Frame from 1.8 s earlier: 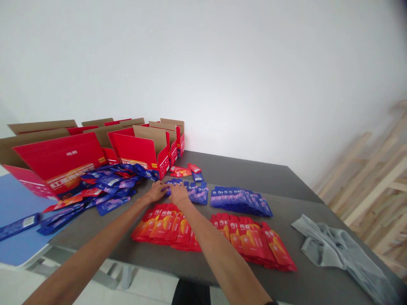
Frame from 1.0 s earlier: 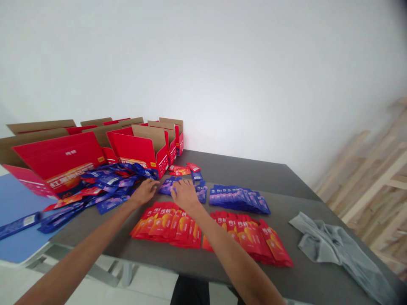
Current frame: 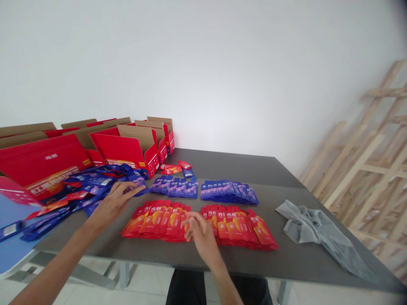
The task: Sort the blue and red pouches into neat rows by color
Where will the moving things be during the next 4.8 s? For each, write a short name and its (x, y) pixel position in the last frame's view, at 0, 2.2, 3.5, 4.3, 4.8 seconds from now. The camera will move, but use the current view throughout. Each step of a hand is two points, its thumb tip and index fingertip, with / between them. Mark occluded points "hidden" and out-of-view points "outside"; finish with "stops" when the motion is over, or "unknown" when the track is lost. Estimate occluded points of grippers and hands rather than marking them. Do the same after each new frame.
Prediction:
blue pouch: (137, 188) (190, 187) (194, 189) hidden hidden
left hand: (127, 197)/(143, 188) (185, 199)/(193, 198) (174, 183)/(169, 181) (171, 181)/(166, 175) (173, 199)/(178, 187)

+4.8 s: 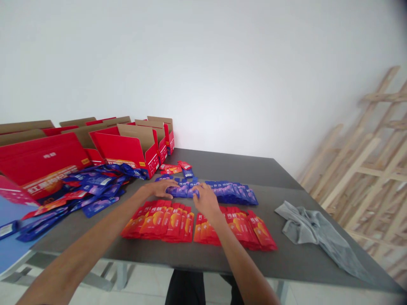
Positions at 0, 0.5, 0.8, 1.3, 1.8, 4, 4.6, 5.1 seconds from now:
blue pouch: hidden hidden (98, 191) (97, 190) (96, 188) (172, 187) stops
right hand: (195, 195)/(192, 192) (184, 199)/(184, 191) (184, 197)/(184, 191) (181, 189)/(180, 182) (186, 183)/(182, 178) (179, 189)/(181, 188) (183, 175)/(190, 171) (185, 170)/(184, 171)

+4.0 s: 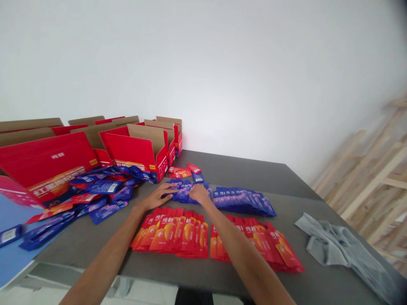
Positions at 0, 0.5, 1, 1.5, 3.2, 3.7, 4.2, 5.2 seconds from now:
blue pouch: (198, 177) (196, 176) (197, 173) (198, 170) (206, 194) (206, 196) (202, 195) (206, 196)
right hand: (189, 194)/(191, 193) (193, 179)/(200, 175) (194, 173)/(193, 174) (199, 170)/(200, 173) (195, 187)/(197, 191) (195, 190)/(199, 189) (200, 190)/(201, 191) (200, 182)/(203, 185)

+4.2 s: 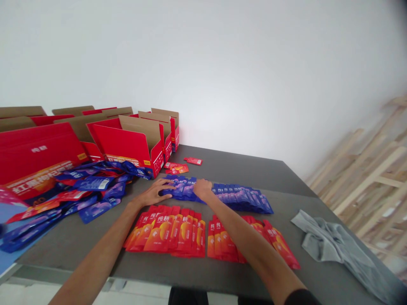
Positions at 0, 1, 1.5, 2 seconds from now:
left hand: (171, 196)/(175, 190) (169, 191)/(173, 185) (115, 193)/(104, 193) (120, 190)/(105, 194)
right hand: (197, 187)/(197, 187) (197, 179)/(200, 182) (198, 173)/(199, 178) (190, 181)/(189, 189)

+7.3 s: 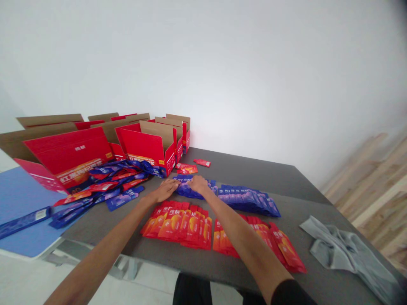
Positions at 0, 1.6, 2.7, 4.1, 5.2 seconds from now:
blue pouch: (124, 198) (148, 197) (175, 193) (193, 188) (194, 188)
left hand: (178, 185)/(181, 184) (135, 204)/(142, 196) (174, 197)/(178, 188) (187, 190)/(189, 189) (188, 192)/(191, 187)
right hand: (187, 183)/(192, 183) (171, 194)/(169, 204) (172, 194)/(165, 200) (198, 185)/(202, 183) (198, 193)/(199, 189)

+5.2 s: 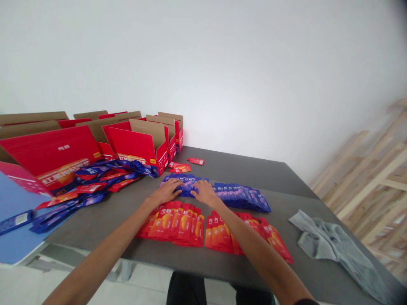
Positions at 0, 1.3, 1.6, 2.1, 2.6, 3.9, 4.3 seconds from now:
blue pouch: hidden hidden hidden (80, 203) (166, 187) (191, 184) (185, 184)
left hand: (180, 191)/(184, 186) (92, 198)/(99, 187) (94, 205)/(95, 193) (89, 201)/(87, 204) (158, 197)/(161, 190) (175, 190)/(181, 181) (175, 186)/(181, 182)
right hand: (191, 192)/(192, 188) (209, 186)/(204, 184) (213, 189)/(207, 187) (219, 189)/(214, 190) (187, 201)/(180, 204) (195, 178)/(197, 183) (180, 175)/(186, 182)

